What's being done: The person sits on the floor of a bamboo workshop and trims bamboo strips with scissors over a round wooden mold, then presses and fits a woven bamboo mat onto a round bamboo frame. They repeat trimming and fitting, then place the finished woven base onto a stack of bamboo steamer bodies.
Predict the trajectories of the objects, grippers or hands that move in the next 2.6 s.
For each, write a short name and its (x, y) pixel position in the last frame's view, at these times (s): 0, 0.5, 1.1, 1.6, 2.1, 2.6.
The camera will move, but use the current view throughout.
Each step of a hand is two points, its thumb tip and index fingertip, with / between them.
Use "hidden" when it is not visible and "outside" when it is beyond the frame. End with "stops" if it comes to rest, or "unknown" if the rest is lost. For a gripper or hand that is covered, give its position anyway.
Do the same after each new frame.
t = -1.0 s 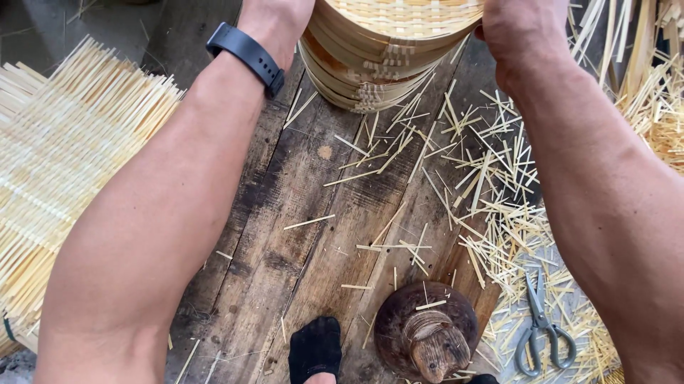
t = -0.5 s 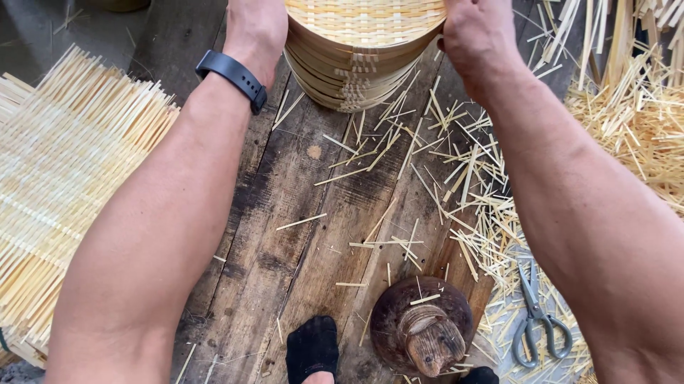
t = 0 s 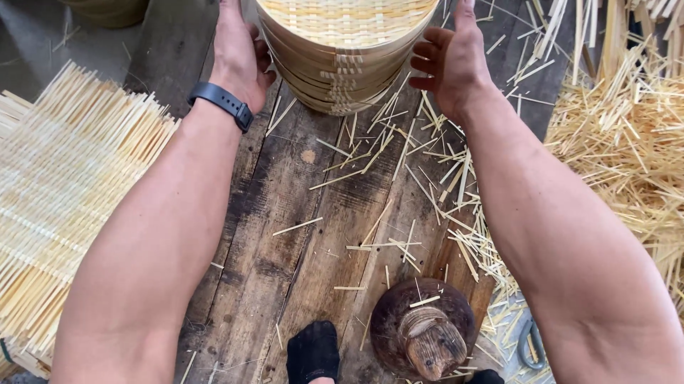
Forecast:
left hand: outside/(263, 24) outside/(277, 12) (245, 1)/(289, 22) (253, 3)/(288, 14) (251, 7)/(289, 10) (302, 87)/(250, 32)
right hand: (472, 0)/(428, 32) (451, 3)/(407, 25) (458, 17)/(420, 16) (448, 36)/(421, 25) (431, 44)/(423, 33) (378, 121)/(430, 41)

